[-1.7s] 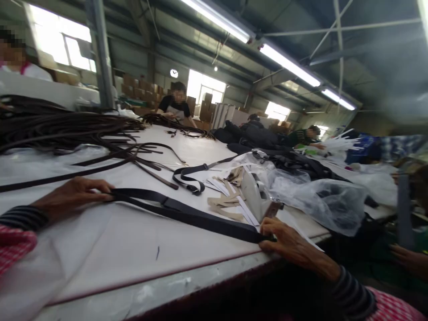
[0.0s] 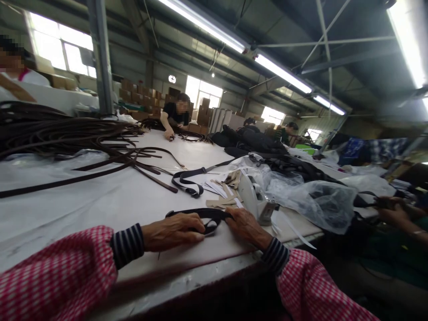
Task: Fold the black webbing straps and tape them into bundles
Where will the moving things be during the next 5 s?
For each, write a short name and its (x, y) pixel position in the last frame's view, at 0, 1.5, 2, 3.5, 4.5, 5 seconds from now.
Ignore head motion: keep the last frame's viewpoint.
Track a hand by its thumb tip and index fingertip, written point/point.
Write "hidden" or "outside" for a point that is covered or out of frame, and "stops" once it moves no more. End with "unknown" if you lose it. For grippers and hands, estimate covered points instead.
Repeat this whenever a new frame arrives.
black webbing strap with hooks: (204, 214) (200, 215) (199, 222) (199, 217) (190, 204) (188, 203)
left hand: (200, 240)/(204, 240) (192, 219)/(196, 221) (199, 233)/(200, 224) (196, 224)/(193, 217) (194, 202)/(192, 206) (199, 195)/(197, 200)
right hand: (229, 219)/(226, 219) (211, 223)/(208, 226) (205, 223)/(203, 218) (197, 223)/(200, 211) (247, 221)/(249, 223) (248, 220)/(245, 218)

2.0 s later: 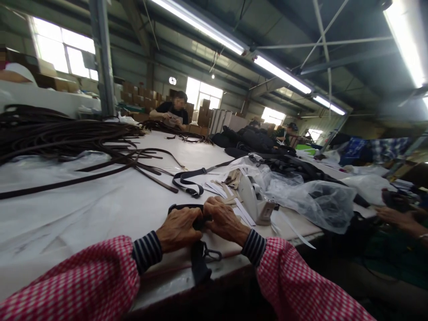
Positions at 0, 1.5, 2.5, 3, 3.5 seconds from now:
black webbing strap with hooks: (199, 221) (199, 217) (190, 204) (188, 203) (184, 204)
left hand: (199, 232)/(200, 224) (196, 223)/(193, 217) (194, 202)/(192, 206) (199, 195)/(197, 200) (196, 195)/(195, 198)
right hand: (205, 223)/(203, 218) (197, 222)/(200, 211) (247, 220)/(248, 222) (248, 219)/(245, 217) (236, 210)/(238, 216)

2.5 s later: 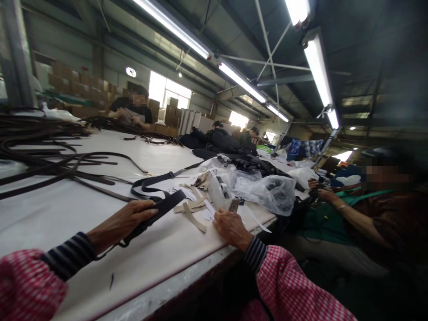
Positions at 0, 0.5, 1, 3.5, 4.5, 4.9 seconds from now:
white paper strip: (257, 220) (257, 220) (257, 220) (259, 211) (155, 237) (153, 210)
left hand: (157, 212)/(155, 217) (162, 204)/(162, 209) (160, 204)/(159, 207) unknown
right hand: (216, 220)/(217, 222) (217, 219)/(215, 217) (205, 212)/(207, 218) (255, 208)/(251, 208) (164, 254)/(144, 239) (155, 217)/(160, 229)

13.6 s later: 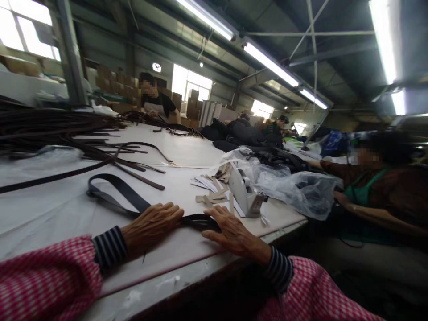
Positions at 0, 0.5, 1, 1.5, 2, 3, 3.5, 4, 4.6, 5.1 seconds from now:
black webbing strap with hooks: (157, 212) (182, 212) (190, 211) (184, 209) (187, 214) (186, 213) (192, 210) (191, 210) (180, 198) (188, 217)
left hand: (178, 219)/(178, 223) (170, 210)/(167, 211) (138, 199)/(139, 197) (133, 201)/(134, 195) (127, 199)/(131, 198) (155, 227)/(169, 197) (167, 198)/(169, 195) unknown
right hand: (206, 235)/(205, 216) (225, 224)/(226, 231) (236, 225)/(234, 225) (242, 227)/(235, 222) (248, 231)/(236, 223) (243, 227)/(231, 217) (243, 228)/(232, 217) (238, 228)/(231, 218) (219, 236)/(204, 227) (207, 235)/(193, 239)

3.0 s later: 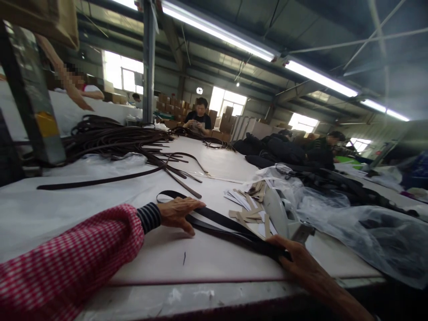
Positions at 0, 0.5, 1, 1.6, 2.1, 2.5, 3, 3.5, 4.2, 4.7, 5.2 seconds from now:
black webbing strap with hooks: (219, 226) (225, 223) (223, 223) (216, 210) (223, 230) (219, 230) (207, 223) (206, 219) (208, 207) (204, 210) (210, 217)
left hand: (192, 232)/(204, 206) (203, 207)/(204, 204) unknown
right hand: (282, 258)/(266, 242) (282, 259)/(267, 242) (275, 257)/(266, 243) (254, 260)/(238, 245) (242, 255)/(228, 256) (234, 250)/(219, 241) (212, 231)/(212, 236) (210, 223)/(211, 217) (209, 216)/(212, 191) (207, 216)/(209, 208) (212, 210)/(213, 196)

